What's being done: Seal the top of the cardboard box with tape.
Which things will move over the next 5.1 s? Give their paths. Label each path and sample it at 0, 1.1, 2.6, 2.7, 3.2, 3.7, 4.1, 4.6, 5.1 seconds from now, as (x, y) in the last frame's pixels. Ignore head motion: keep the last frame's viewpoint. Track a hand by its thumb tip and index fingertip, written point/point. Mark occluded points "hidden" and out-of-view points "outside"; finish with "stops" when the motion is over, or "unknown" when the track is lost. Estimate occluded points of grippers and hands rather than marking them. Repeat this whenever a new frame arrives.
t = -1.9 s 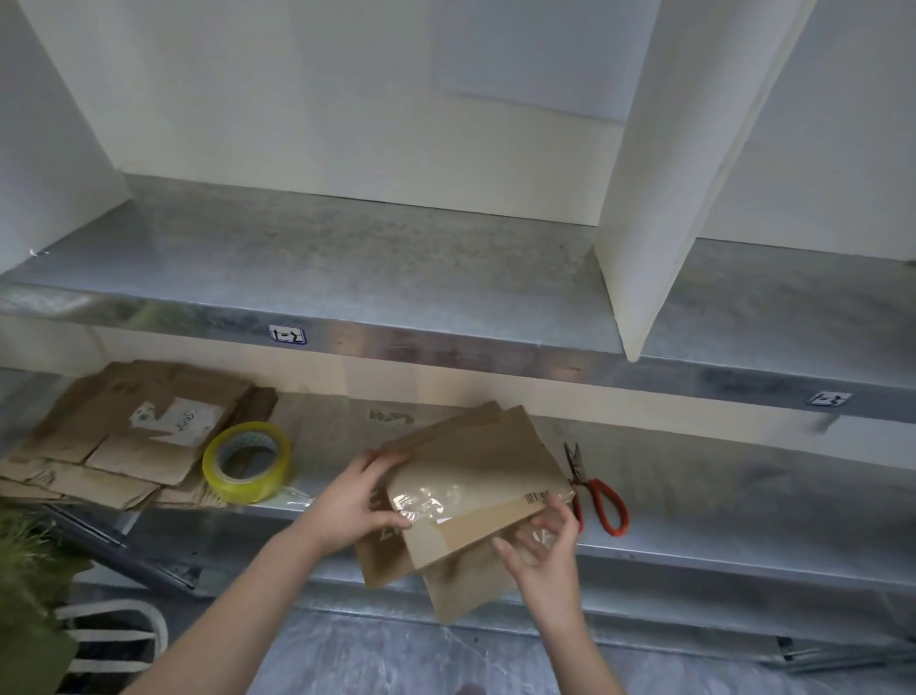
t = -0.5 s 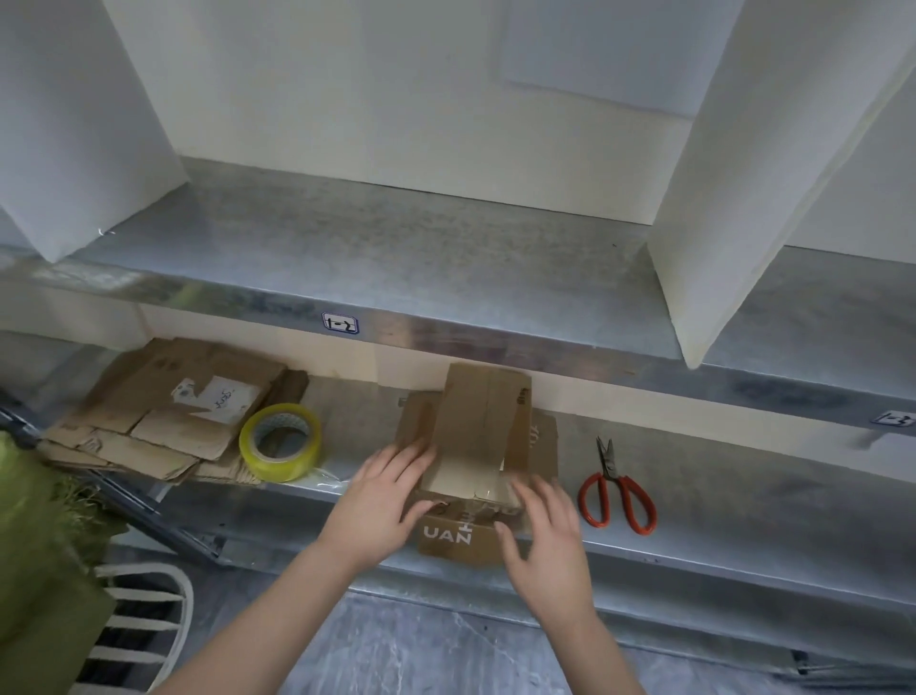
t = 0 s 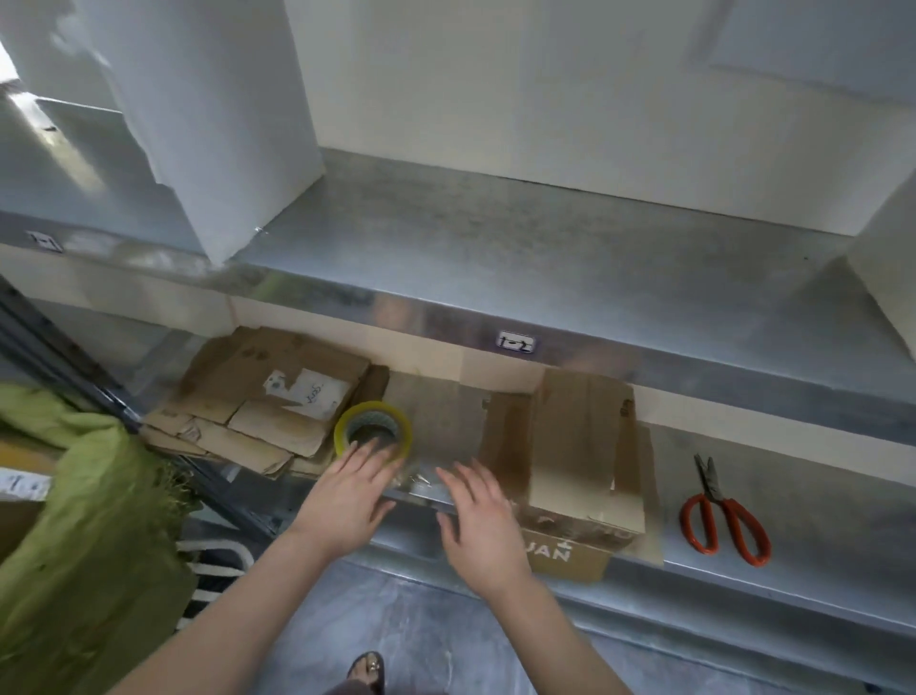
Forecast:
yellow roll of packing tape: (372, 431) (377, 459) (476, 503) (474, 491) (486, 502) (483, 508) (484, 508) (472, 522) (473, 473)
left hand: (391, 510)/(396, 467) (385, 484)/(406, 441) (503, 538)/(512, 474) (504, 529)/(510, 465) (522, 531)/(509, 474) (509, 523)/(545, 462) (513, 515)/(544, 468) (509, 532)/(501, 464) (496, 491)/(495, 453)
right hand: (442, 510)/(439, 468) (461, 491)/(466, 477) (673, 542)/(682, 553) (671, 543)/(678, 554) (663, 527)/(668, 533) (637, 534)/(638, 536) (636, 552)/(642, 528) (599, 511)/(616, 482) (595, 510)/(614, 480)

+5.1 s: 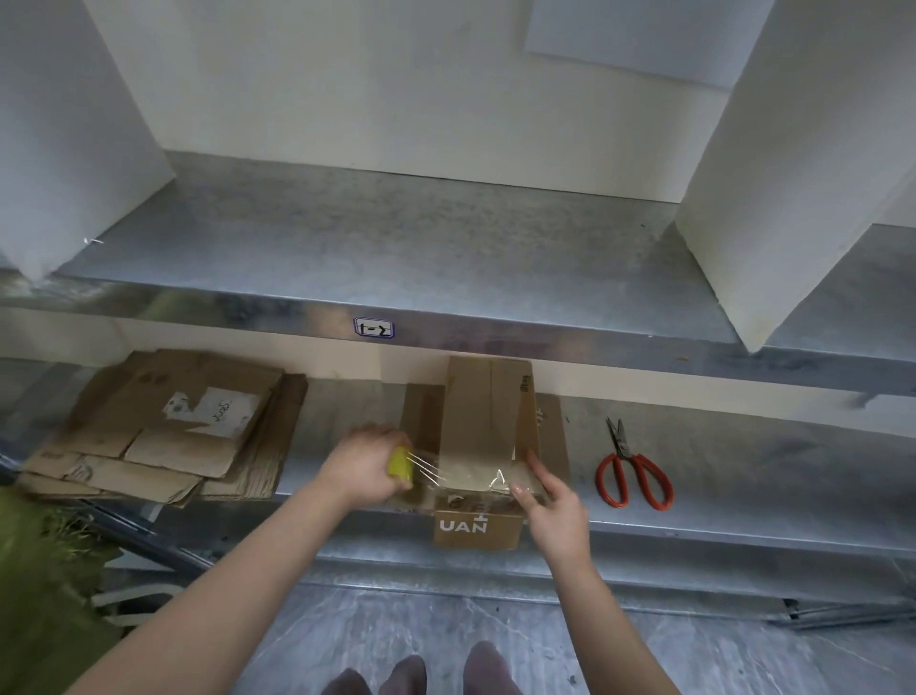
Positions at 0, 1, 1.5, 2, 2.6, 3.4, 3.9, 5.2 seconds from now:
yellow roll of packing tape: (392, 467) (367, 499) (359, 473) (370, 477) (380, 478) (358, 476) stops
red-handled scissors: (628, 467) (628, 467) (628, 467) (628, 467) (627, 461) (501, 581) (396, 581) (405, 579)
left hand: (414, 481)/(412, 444) (398, 512)/(397, 463) (397, 498)/(399, 460) (401, 508)/(403, 470) (405, 501)/(402, 460) (384, 498)/(393, 468) (388, 495)/(394, 461) (388, 489)/(390, 454)
right hand: (511, 483)/(528, 452) (509, 483)/(528, 449) (511, 485)/(525, 453) (622, 497)/(627, 472) (623, 475)/(653, 481) (485, 598)/(511, 581) (377, 577)/(382, 587) (395, 565)/(388, 582)

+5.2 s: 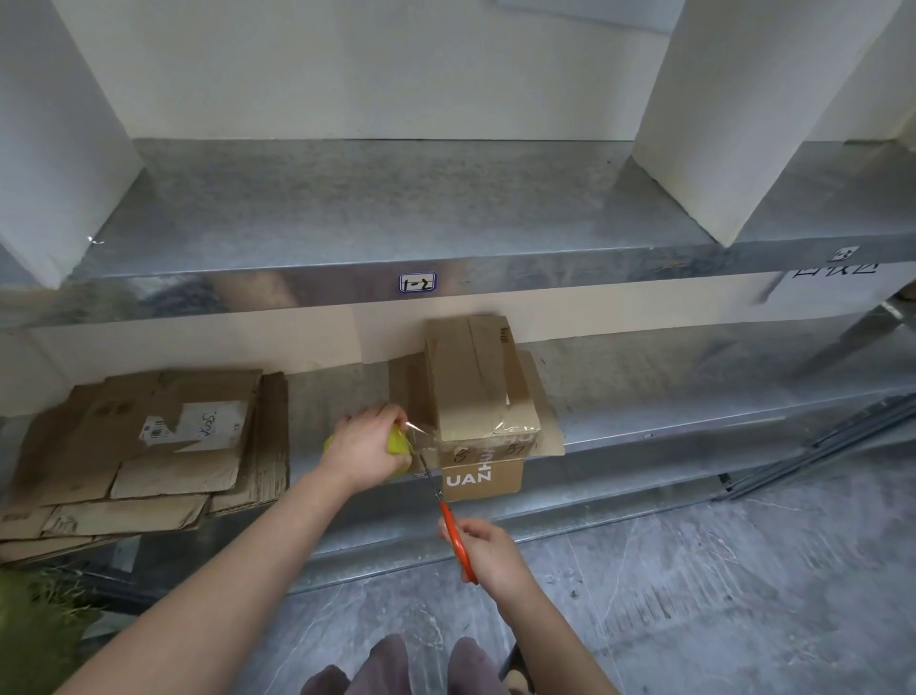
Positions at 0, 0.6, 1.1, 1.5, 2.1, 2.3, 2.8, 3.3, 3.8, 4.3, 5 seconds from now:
yellow roll of packing tape: (378, 444) (388, 446) (393, 444) (393, 444) (378, 461) (373, 462) (339, 440) (361, 444) (361, 463) (312, 432) (308, 434)
red-handled scissors: (451, 526) (591, 475) (589, 413) (595, 406) (600, 412) stops
left hand: (411, 453)/(404, 422) (410, 452)/(404, 422) (422, 456)/(405, 426) (420, 458)/(407, 426) (410, 464)/(403, 430) (406, 467)/(401, 435) (355, 449)/(361, 422) (388, 463)/(384, 426) (391, 478)/(397, 433) (350, 480)/(341, 424) (334, 492)/(340, 436)
right hand: (441, 515)/(436, 533) (584, 491)/(595, 464) (606, 417)/(619, 408) (594, 424)/(592, 403) (481, 457)/(482, 427) (482, 458)/(481, 429) (482, 459)/(482, 425) (461, 442)/(460, 419) (392, 452)/(400, 460) (368, 470)/(375, 482) (369, 452)/(375, 461)

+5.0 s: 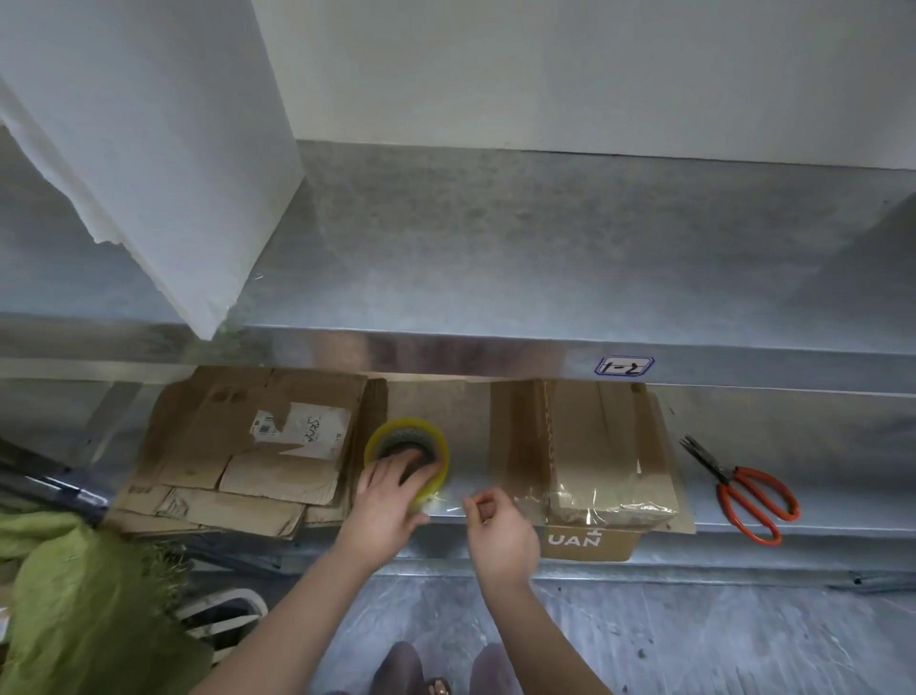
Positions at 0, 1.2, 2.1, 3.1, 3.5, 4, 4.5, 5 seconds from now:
brown cardboard box with white lettering: (601, 461) (601, 461) (615, 452) (618, 453) (621, 455) (634, 476) (696, 488) (708, 525)
left hand: (426, 525)/(439, 466) (599, 538)/(576, 480) (577, 516)/(576, 474) (588, 527)/(590, 469) (609, 511)/(591, 453) (634, 527)/(580, 463) (667, 436)/(627, 417) (702, 494)/(641, 433)
right hand: (468, 491)/(473, 502) (666, 537)/(666, 492) (650, 525)/(661, 494) (694, 542)/(679, 472) (666, 514)/(673, 468) (665, 498)/(684, 455) (789, 493)/(762, 436) (820, 529)/(763, 461)

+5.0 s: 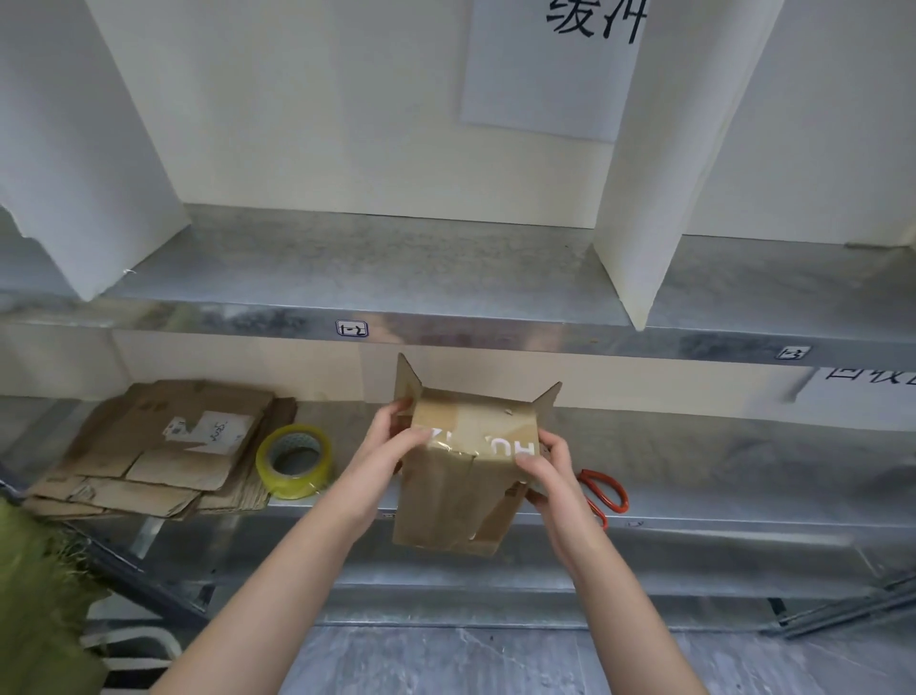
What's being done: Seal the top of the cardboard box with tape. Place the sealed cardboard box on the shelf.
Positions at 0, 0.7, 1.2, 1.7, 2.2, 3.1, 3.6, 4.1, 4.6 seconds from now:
brown cardboard box with white lettering: (467, 466) (464, 448) (474, 451) (652, 471) outside outside outside stops
left hand: (435, 428)/(423, 401) (437, 498)/(407, 468) (399, 510)/(391, 449) (519, 525)/(513, 474) (757, 568)/(732, 516) outside outside outside outside
right hand: (513, 451)/(519, 425) (478, 522)/(506, 492) (481, 524)/(511, 510) (656, 556)/(692, 534) outside outside outside outside outside

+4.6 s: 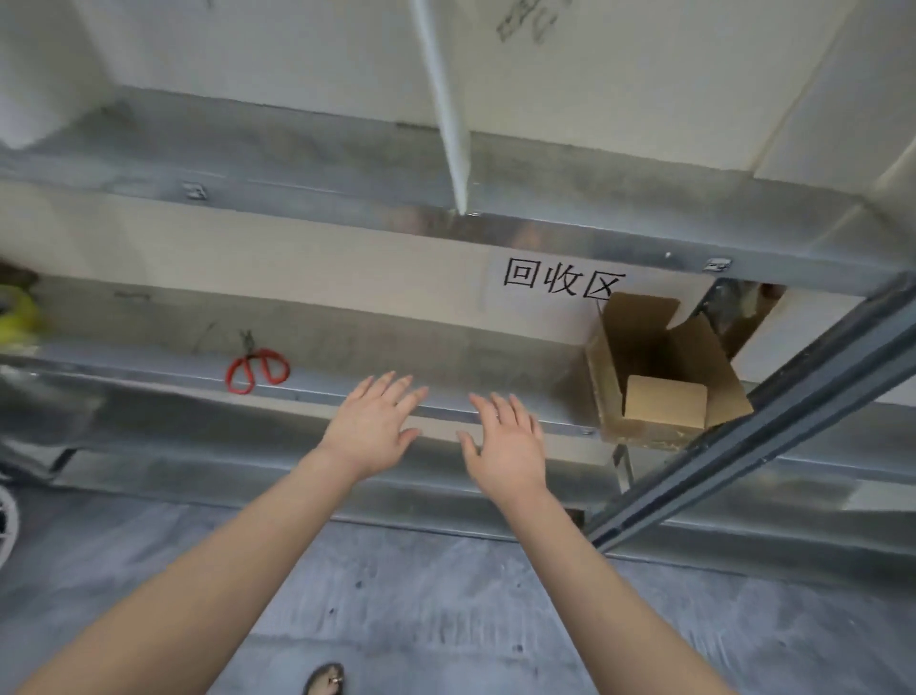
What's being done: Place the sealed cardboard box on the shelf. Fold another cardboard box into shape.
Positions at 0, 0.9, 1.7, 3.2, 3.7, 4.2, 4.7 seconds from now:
small cardboard box with torn white label: outside outside outside (67, 295) (131, 307) (104, 296) (110, 302)
left hand: (419, 427)/(424, 383) outside outside outside (58, 313)/(55, 270) (61, 298)/(57, 262) (63, 286)/(62, 241)
right hand: (463, 428)/(476, 391) outside outside (87, 330)/(119, 287) (137, 345)/(171, 309) (110, 304)/(133, 275) (111, 284)/(167, 259)

